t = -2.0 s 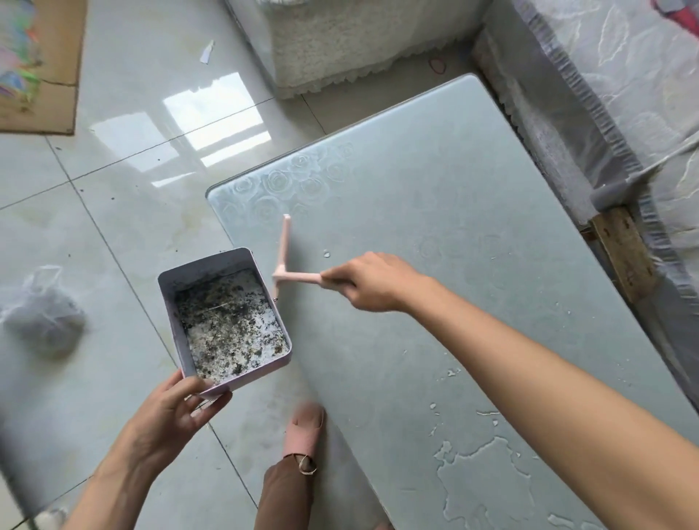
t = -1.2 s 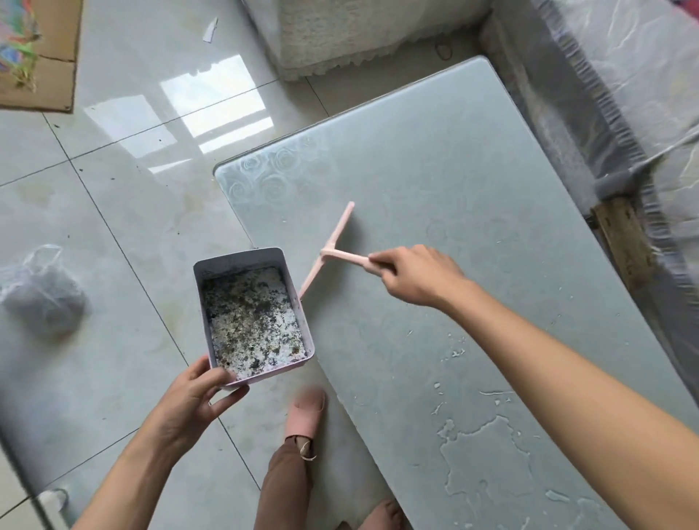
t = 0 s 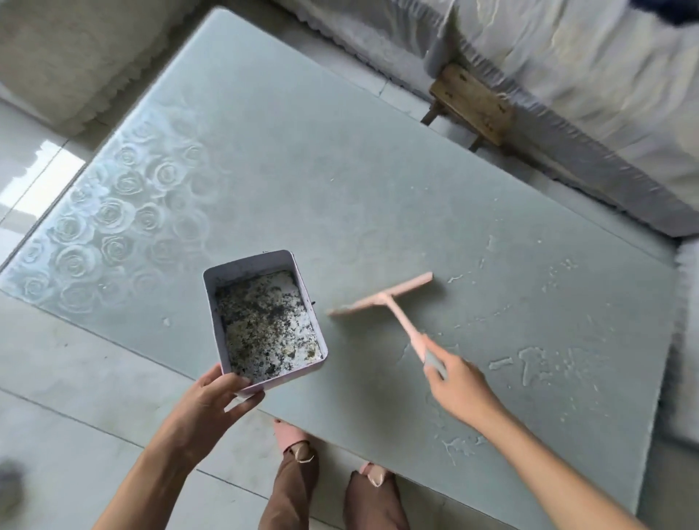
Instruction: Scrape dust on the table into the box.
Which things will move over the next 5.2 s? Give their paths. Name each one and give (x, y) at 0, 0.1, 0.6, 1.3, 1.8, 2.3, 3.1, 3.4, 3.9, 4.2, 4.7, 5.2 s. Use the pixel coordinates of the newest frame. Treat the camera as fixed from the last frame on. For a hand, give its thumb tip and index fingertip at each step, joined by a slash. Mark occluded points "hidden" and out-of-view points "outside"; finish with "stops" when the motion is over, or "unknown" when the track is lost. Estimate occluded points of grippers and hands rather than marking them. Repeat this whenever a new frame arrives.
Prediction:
lavender rectangular box: (265, 321) (278, 314) (335, 290) (384, 276) (403, 284) (437, 305) (401, 304) (367, 288) (324, 265) (294, 253) (267, 240) (262, 243)
pink squeegee: (400, 315) (409, 324) (458, 211) (514, 182) (508, 285) (584, 242) (519, 229) (453, 181) (466, 261) (359, 146) (389, 208) (359, 193)
left hand: (250, 390)/(248, 382) (259, 383)/(259, 378) (312, 346)/(316, 342) (365, 329)/(367, 326) (385, 336)/(387, 334) (411, 353)/(425, 354) (382, 360)/(386, 357) (347, 343)/(351, 336) (299, 313)/(308, 299) (269, 302)/(282, 284) (245, 290)/(254, 276) (236, 294)/(249, 278)
right hand: (427, 367)/(418, 334) (442, 362)/(431, 335) (472, 240)/(464, 232) (528, 199)/(521, 193) (512, 329)/(506, 304) (593, 260)/(579, 252) (531, 257)/(531, 246) (467, 201)/(469, 197) (491, 287)/(491, 281) (385, 159)/(386, 158) (415, 223)/(412, 223) (382, 200)/(379, 204)

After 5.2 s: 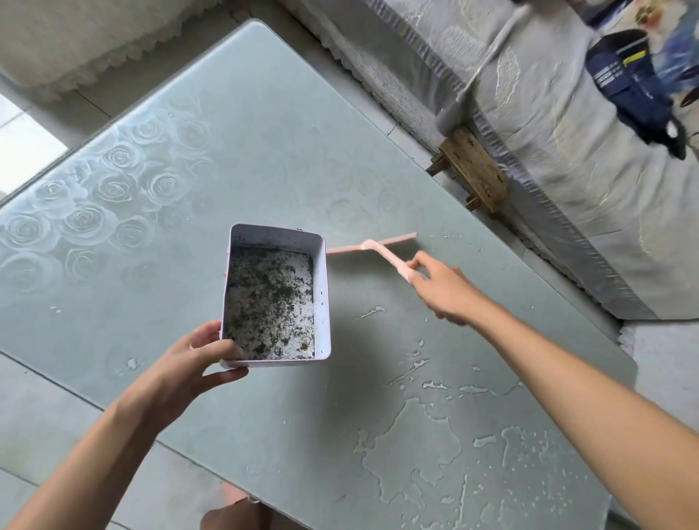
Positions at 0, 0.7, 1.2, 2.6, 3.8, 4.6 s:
lavender rectangular box: (276, 295) (323, 311) (351, 316) (283, 393) (245, 501) outside
pink squeegee: (390, 258) (458, 245) (458, 348) (394, 359) (408, 406) (468, 435)
left hand: (237, 354)/(253, 334) (289, 368)/(295, 359) (319, 373)/(323, 361) (248, 471)/(262, 441) outside outside
right hand: (414, 272)/(409, 274) (467, 246)/(468, 253) (480, 369)/(472, 365) (421, 402)/(413, 374) (449, 435)/(433, 409) (505, 450)/(502, 437)

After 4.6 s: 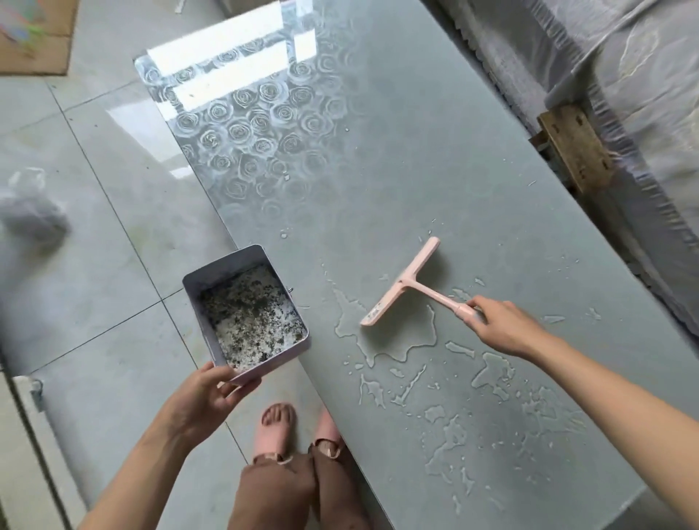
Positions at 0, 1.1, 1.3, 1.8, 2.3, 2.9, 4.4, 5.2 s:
lavender rectangular box: (246, 313) (257, 377) (269, 372) (266, 365) (259, 355) (257, 352) (257, 360) (287, 369)
pink squeegee: (430, 293) (452, 315) (426, 317) (410, 303) (374, 305) (324, 326) (342, 314) (464, 321)
left hand: (241, 373)/(235, 356) (251, 435)/(243, 411) (268, 427)/(261, 409) (267, 416)/(260, 397) (259, 407)/(253, 383) (259, 404)/(252, 383) (258, 412)/(250, 388) (278, 435)/(280, 409)
right hand: (460, 313)/(467, 314) (492, 312)/(497, 311) (467, 315)/(468, 313) (445, 295)/(448, 294) (409, 291)/(409, 287) (351, 305)/(352, 302) (377, 302)/(376, 298) (501, 323)/(497, 316)

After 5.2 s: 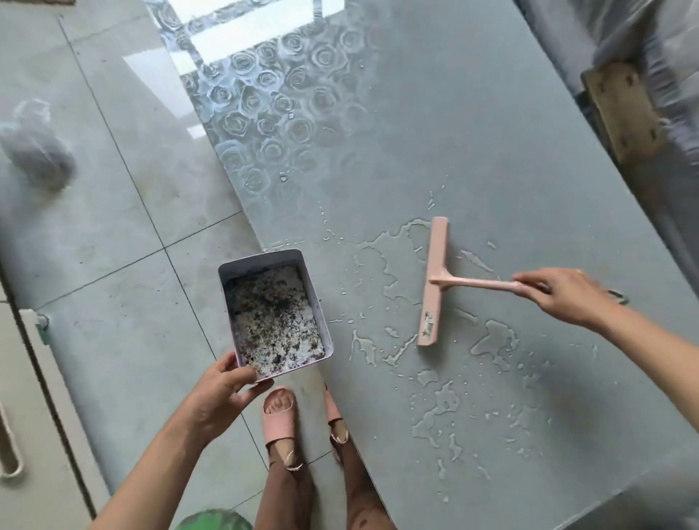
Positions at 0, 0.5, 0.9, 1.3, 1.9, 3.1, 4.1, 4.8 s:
lavender rectangular box: (275, 315) (298, 301) (295, 291) (255, 293) (218, 302) (239, 278) stops
pink squeegee: (470, 283) (509, 286) (419, 274) (471, 257) (422, 244) (371, 239) (301, 209) (339, 228)
left hand: (260, 379)/(264, 354) (277, 363)/(286, 339) (278, 357)/(283, 338) (241, 358)/(250, 338) (211, 367)/(212, 343) (233, 326)/(228, 307) stops
right hand: (511, 287)/(508, 281) (557, 293)/(551, 290) (456, 276)/(456, 279) (512, 260)/(506, 256) (464, 236)/(460, 233) (400, 222)/(401, 219) (329, 188)/(331, 188) (369, 253)/(361, 235)

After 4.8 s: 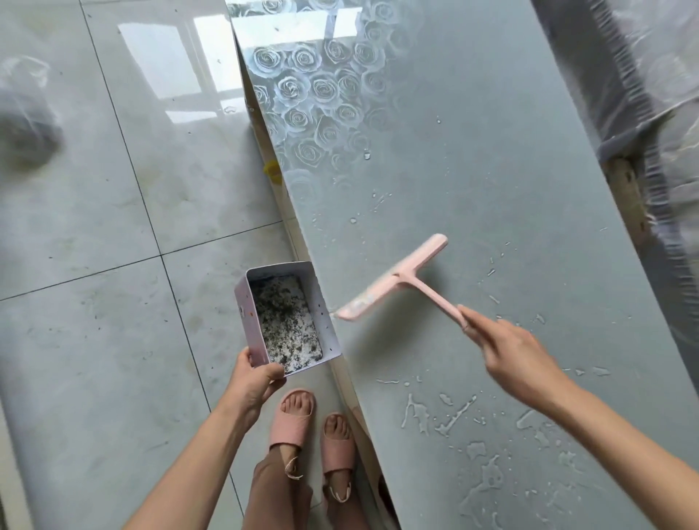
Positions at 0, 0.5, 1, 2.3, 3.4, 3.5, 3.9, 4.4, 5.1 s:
lavender rectangular box: (287, 319) (282, 316) (279, 313) (334, 460) (328, 441) (326, 434) (314, 396) (307, 384) (314, 401)
pink squeegee: (429, 293) (374, 303) (360, 294) (638, 459) (504, 413) (499, 415) (480, 417) (480, 410) (433, 405)
left hand: (280, 372)/(268, 349) (275, 371)/(261, 349) (275, 366)/(266, 343) (324, 517)/(321, 517) (318, 501)/(315, 494) (316, 491)/(312, 487) (307, 453)/(304, 437) (302, 445)/(298, 424) (308, 468)/(290, 429)
right hand: (466, 327)/(452, 303) (426, 296)/(400, 289) (411, 274)/(378, 272) (697, 483)/(689, 473) (549, 418)/(538, 406) (545, 419)/(535, 408) (528, 425)/(520, 416) (529, 422)/(521, 412) (475, 410)/(468, 399)

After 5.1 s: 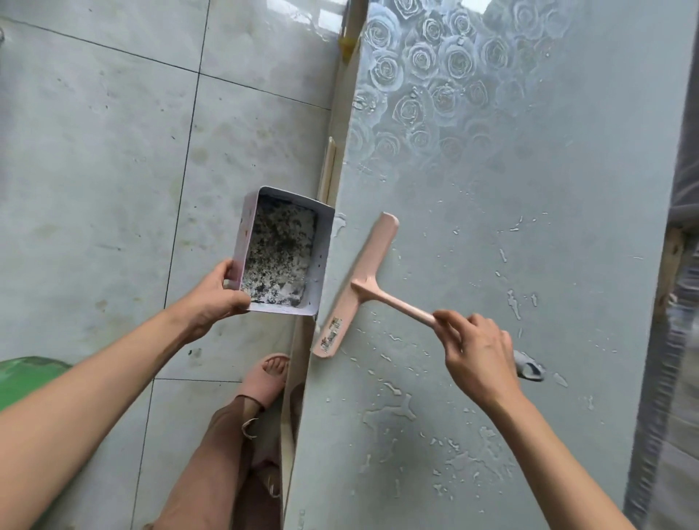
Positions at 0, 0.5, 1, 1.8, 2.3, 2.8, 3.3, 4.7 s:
lavender rectangular box: (282, 252) (275, 266) (275, 285) (275, 281) (262, 279) (311, 339) (401, 440) (484, 413)
pink squeegee: (396, 304) (413, 319) (361, 326) (399, 273) (533, 242) (495, 402) (608, 430) (664, 511)
left hand: (245, 304)/(246, 266) (235, 316)/(233, 274) (246, 342)/(237, 298) (245, 332)/(237, 293) (226, 340)/(224, 300) (273, 408)/(282, 385) (350, 505)/(370, 522) (437, 478)/(455, 446)
right hand: (436, 323)/(433, 314) (462, 343)/(456, 330) (402, 350)/(396, 337) (439, 303)/(433, 290) (530, 284)/(530, 267) (493, 433)/(481, 421) (602, 449)/(586, 431) (657, 524)/(656, 518)

